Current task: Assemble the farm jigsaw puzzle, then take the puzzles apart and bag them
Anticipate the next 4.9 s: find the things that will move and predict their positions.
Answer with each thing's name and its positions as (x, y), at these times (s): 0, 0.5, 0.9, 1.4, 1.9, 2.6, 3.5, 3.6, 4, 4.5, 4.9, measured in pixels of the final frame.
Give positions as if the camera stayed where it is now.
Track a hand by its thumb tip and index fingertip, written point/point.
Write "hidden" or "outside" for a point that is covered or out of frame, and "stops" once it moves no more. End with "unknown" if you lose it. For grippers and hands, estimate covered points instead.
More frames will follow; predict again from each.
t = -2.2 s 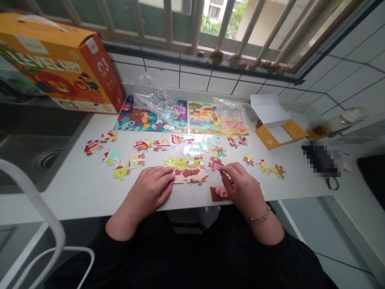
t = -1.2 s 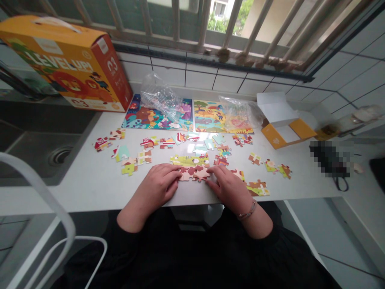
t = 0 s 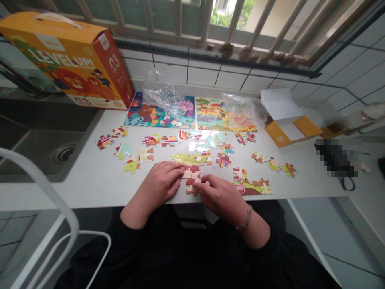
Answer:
pink and yellow cow puzzle piece: (240, 173) (240, 173) (240, 173) (240, 173) (240, 173) (240, 173) (208, 180) (208, 181) (206, 183) (210, 182) (210, 182)
left hand: (179, 178)/(186, 174) (180, 178)/(185, 174) (179, 178)/(186, 175) (182, 185)/(191, 180) (190, 186)/(197, 180) (194, 194)/(194, 180) (193, 193)/(195, 180) (193, 194)/(194, 180) (192, 192)/(195, 180) (203, 195)/(210, 186) (203, 194)/(209, 187)
right hand: (204, 191)/(194, 186) (205, 191)/(199, 189) (206, 192)/(200, 189) (204, 191)/(194, 185) (202, 195)/(194, 188) (244, 178)/(240, 171) (210, 190)/(203, 184) (210, 191)/(203, 185) (208, 196)/(199, 187) (246, 179)/(242, 172) (239, 196)/(234, 180)

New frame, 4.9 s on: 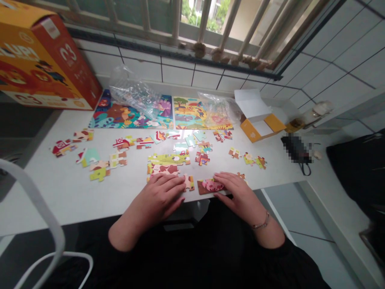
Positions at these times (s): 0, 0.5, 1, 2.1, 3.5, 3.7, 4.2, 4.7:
pig puzzle strip: (221, 185) (221, 184) (221, 183) (194, 185) hidden (192, 182) (192, 182) (193, 175)
pink and yellow cow puzzle piece: (188, 183) (188, 183) (186, 174) (182, 159) stops
cow head puzzle section: (165, 169) (165, 169) (162, 161) (159, 148) stops
green pasture puzzle section: (169, 160) (169, 160) (167, 152) (166, 140) stops
barn roof puzzle piece: (161, 136) (161, 136) (161, 136) (161, 136) (115, 140) stops
pale teal puzzle piece: (192, 140) (192, 140) (192, 140) hidden hidden hidden (215, 139) (214, 140)
left hand: (181, 196)/(188, 188) (179, 193)/(188, 188) (179, 181)/(185, 178) (173, 204)/(180, 194) (179, 202)/(186, 192) (180, 198)/(185, 190) (177, 188)/(184, 180) (169, 191)/(174, 182)
right hand: (217, 193)/(212, 178) (215, 190)/(210, 184) (214, 191)/(207, 188) (191, 154)/(185, 144) (132, 154)/(129, 140) (186, 148)/(183, 138) (215, 153)/(213, 144) (215, 187)/(210, 175)

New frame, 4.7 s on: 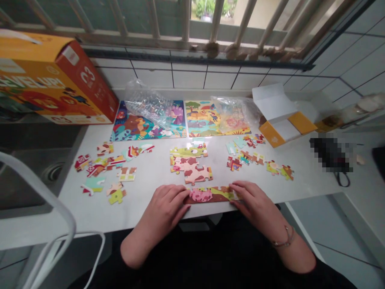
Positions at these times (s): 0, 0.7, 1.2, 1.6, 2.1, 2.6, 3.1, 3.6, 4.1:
pig puzzle strip: (211, 194) (171, 200) (159, 197) (159, 192) (161, 190) (164, 201) (169, 198) stops
left hand: (187, 205)/(190, 194) (172, 212)/(182, 201) (158, 206)/(172, 199) (158, 200)/(171, 192) (161, 199)/(173, 191) (164, 209)/(177, 202) (171, 207)/(182, 199) (170, 206)/(180, 198) (159, 225)/(155, 233)
right hand: (233, 200)/(227, 187) (200, 203)/(194, 190) (209, 186)/(199, 178) stops

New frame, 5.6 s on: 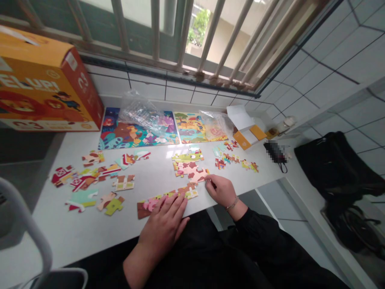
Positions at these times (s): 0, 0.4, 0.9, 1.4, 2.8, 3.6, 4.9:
small fence puzzle piece: (236, 160) (236, 160) (238, 158) (240, 162) (204, 190) (208, 187) (206, 186)
left hand: (189, 217)/(189, 200) (197, 214)/(190, 190) (193, 213)/(190, 193) (192, 213)/(190, 193) (198, 212)/(199, 198) stops
right hand: (209, 182)/(205, 181) (219, 176)/(215, 174) (236, 162)/(236, 154) (237, 162)/(238, 161) (208, 187)/(213, 193) (212, 184)/(213, 186) (212, 184)/(206, 179)

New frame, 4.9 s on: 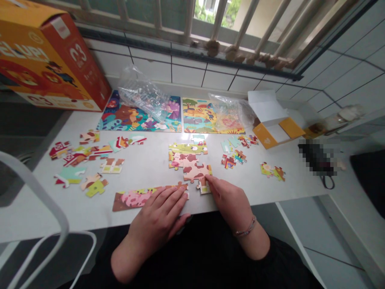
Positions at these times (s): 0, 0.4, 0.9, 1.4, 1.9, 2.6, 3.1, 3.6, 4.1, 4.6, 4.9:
left hand: (185, 212)/(189, 196) (185, 211)/(189, 196) (185, 210)/(190, 195) (184, 209)/(191, 194) (184, 209)/(190, 195) (186, 212)/(190, 197) (186, 214)/(190, 199) (185, 216)/(189, 200) (183, 212)/(189, 201) (179, 214)/(183, 200) (131, 180)/(119, 170)
right hand: (211, 185)/(205, 177) (212, 189)/(207, 181) (205, 195)/(199, 186) (205, 193)/(199, 185) (205, 193)/(200, 185) (206, 194)/(199, 187) (207, 195)/(200, 189) stops

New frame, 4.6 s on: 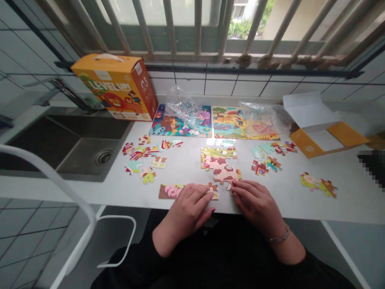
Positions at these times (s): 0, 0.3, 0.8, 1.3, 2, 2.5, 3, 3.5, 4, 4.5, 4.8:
wide fence puzzle piece: (159, 162) (159, 162) (163, 162) (166, 162) (220, 187) (225, 186) (223, 187) (220, 187) (224, 187) stops
left hand: (211, 207)/(214, 195) (174, 172)/(165, 164) (165, 167)/(158, 160) (171, 162)/(165, 157) (227, 193)/(225, 178) (213, 197)/(214, 183) (205, 194)/(208, 188) (206, 193)/(210, 188) (217, 198)/(225, 192) stops
right hand: (236, 196)/(230, 189) (237, 195)/(230, 190) (237, 195)/(230, 189) (244, 195)/(237, 188) (229, 199)/(225, 190) (232, 193)/(226, 189) (228, 193)/(222, 191) (228, 194)/(221, 190) (228, 194)/(224, 190) (236, 190)/(228, 184) (235, 189)/(226, 184)

